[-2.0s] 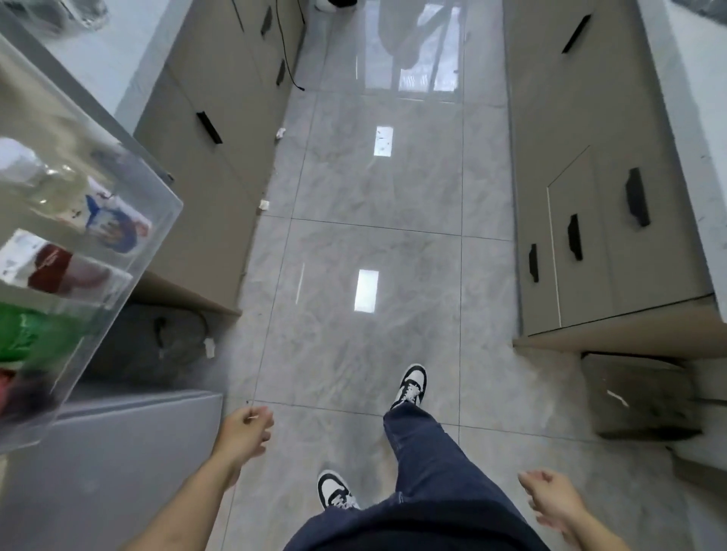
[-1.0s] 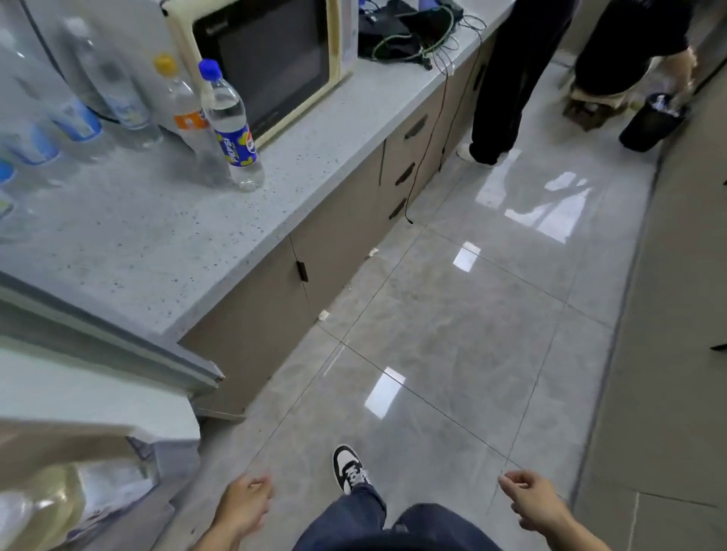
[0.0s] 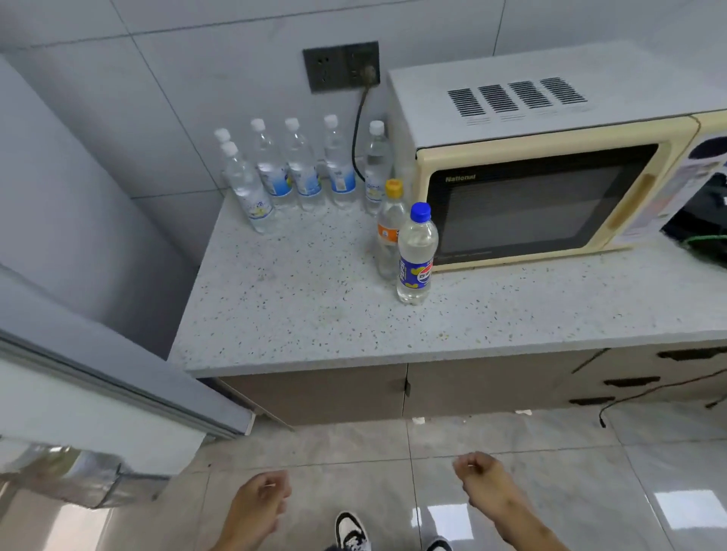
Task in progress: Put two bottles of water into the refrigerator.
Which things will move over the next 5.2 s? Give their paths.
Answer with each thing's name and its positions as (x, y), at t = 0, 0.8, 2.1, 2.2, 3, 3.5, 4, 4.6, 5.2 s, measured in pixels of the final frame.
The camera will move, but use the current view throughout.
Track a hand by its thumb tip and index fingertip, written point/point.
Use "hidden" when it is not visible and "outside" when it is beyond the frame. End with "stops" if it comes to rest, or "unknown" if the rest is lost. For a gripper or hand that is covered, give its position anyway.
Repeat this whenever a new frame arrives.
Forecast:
clear water bottle with white cap: (250, 191) (250, 191) (252, 241) (263, 251) (269, 283) (270, 375) outside outside outside
clear water bottle with white cap: (303, 168) (303, 168) (310, 217) (316, 234) (330, 254) (339, 319) (286, 481) outside outside
left hand: (287, 483)/(288, 485) (241, 224)/(227, 216) (248, 214)/(245, 204) (250, 218)/(243, 206) (292, 282)/(261, 271) (277, 357)/(263, 353) (246, 548)/outside outside outside
right hand: (456, 469)/(457, 479) (290, 198)/(298, 189) (294, 186)/(299, 178) (298, 201)/(304, 192) (304, 265)/(321, 236) (321, 314)/(319, 307) (259, 510)/(247, 494) outside outside

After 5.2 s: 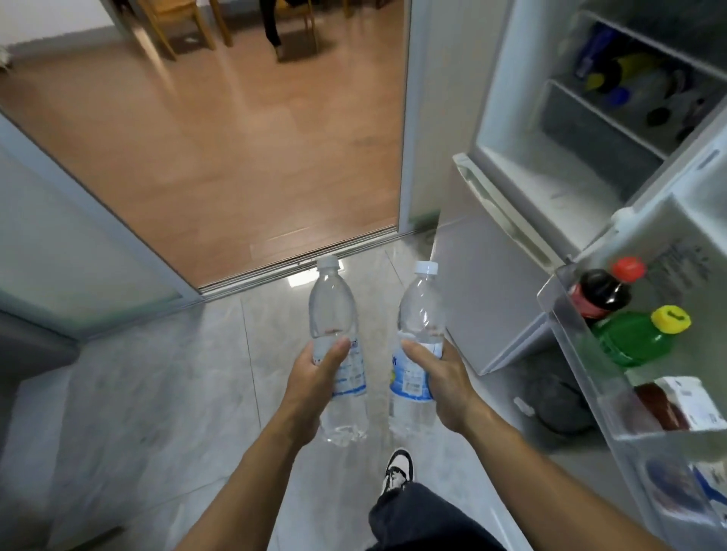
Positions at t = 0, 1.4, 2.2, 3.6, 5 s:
clear water bottle with white cap: (338, 354) (543, 28) outside outside hidden
clear water bottle with white cap: (417, 352) (634, 46) outside outside hidden
left hand: (351, 339)/(351, 338) (555, 22)/(552, 24) outside outside (400, 270)/(401, 271)
right hand: (400, 343)/(397, 334) (620, 31)/(643, 32) outside outside (345, 388)/(339, 393)

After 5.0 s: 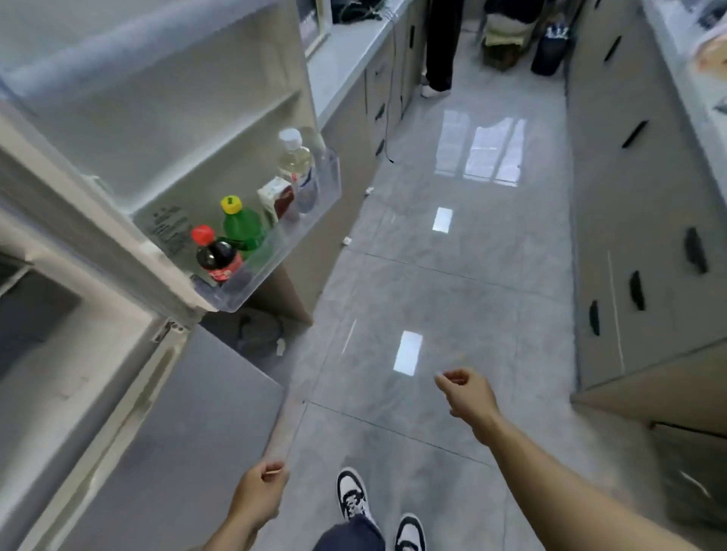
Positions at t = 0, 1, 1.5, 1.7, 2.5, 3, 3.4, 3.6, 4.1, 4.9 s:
clear water bottle with white cap: hidden hidden hidden hidden (120, 109) (120, 109) (120, 109) (120, 109) (120, 109) (138, 119)
left hand: (285, 473)/(285, 472) (381, 338)/(381, 340) (401, 322)/(401, 323) (387, 327)/(386, 329) (380, 189)/(381, 189) (384, 201)/(386, 204) (329, 123)/(329, 122) (284, 83)/(277, 82) (185, 57)/(168, 58) (104, 64)/(82, 57)
right hand: (435, 376)/(440, 381) (563, 469)/(569, 477) (566, 291)/(568, 299) (538, 249)/(539, 256) (478, 168)/(484, 174) (403, 124)/(405, 127) (334, 90)/(333, 92) (296, 65)/(294, 66) (178, 33)/(173, 35) (104, 59)/(99, 61)

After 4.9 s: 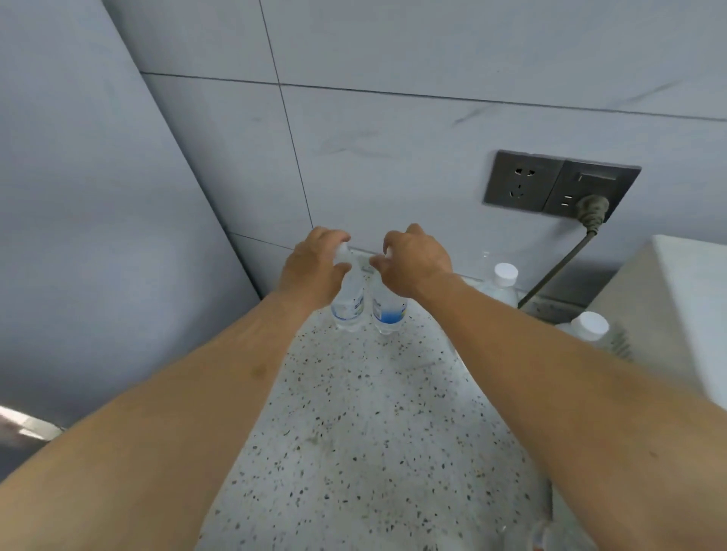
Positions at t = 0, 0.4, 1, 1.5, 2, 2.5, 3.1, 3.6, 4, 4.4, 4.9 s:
clear water bottle with white cap: (348, 293) (329, 340) (303, 512) outside (306, 514) outside outside hidden hidden outside outside
clear water bottle with white cap: (389, 298) (396, 313) (396, 481) outside (419, 546) outside outside outside outside outside outside
left hand: (346, 261)/(346, 235) (323, 361)/(326, 352) outside (293, 550)/(289, 519) outside/(295, 511) outside outside unknown
right hand: (373, 253)/(388, 244) (385, 312)/(403, 294) outside (391, 534)/(423, 544) outside outside outside unknown

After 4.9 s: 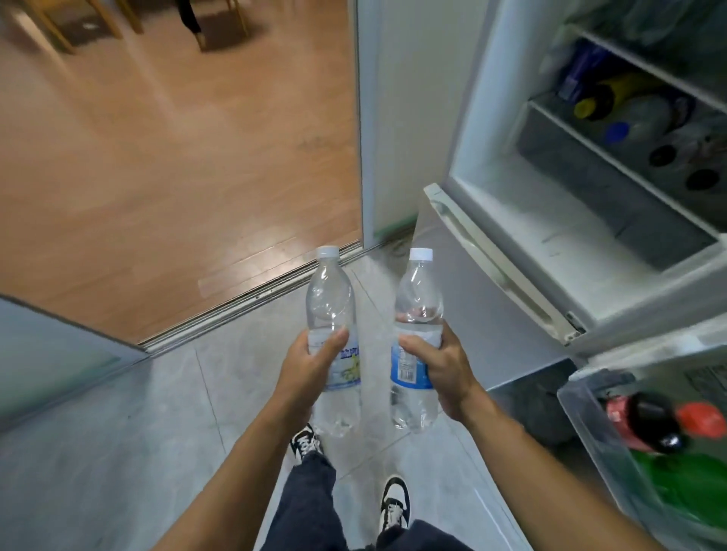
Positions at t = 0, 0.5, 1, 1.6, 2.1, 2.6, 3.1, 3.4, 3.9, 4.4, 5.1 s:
clear water bottle with white cap: (334, 341) (389, 197) (549, 66) outside outside outside outside outside hidden hidden hidden
clear water bottle with white cap: (417, 341) (453, 229) (603, 122) outside outside outside outside outside hidden hidden hidden
left hand: (347, 332)/(343, 334) (408, 214)/(409, 215) (563, 95)/(555, 102) outside (719, 13)/outside (713, 10)/outside (647, 45)/(651, 53) (586, 115)/(583, 127) (466, 291)/(443, 282) (364, 340)/(363, 328) (427, 506)/(419, 494)
right hand: (401, 339)/(400, 320) (444, 239)/(460, 234) (584, 139)/(612, 145) outside outside outside outside/(724, 61) (677, 117)/(646, 142) (461, 412)/(430, 411) (260, 494)/(245, 484) (210, 536)/(208, 520)

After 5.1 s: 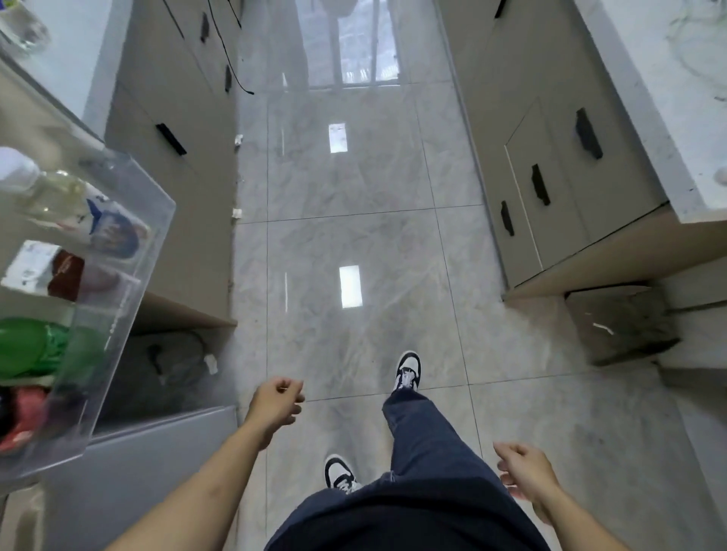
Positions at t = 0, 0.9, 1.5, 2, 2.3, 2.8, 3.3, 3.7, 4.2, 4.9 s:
left hand: (298, 384)/(300, 396) (284, 287)/(288, 291) (236, 170)/(244, 172) (233, 150)/(244, 152) (161, 123)/(172, 122) outside outside outside outside outside
right hand: (496, 447)/(497, 461) (425, 173)/(432, 179) (349, 103)/(357, 103) (249, 59)/(256, 58) (147, 37)/(154, 37) outside outside outside outside outside

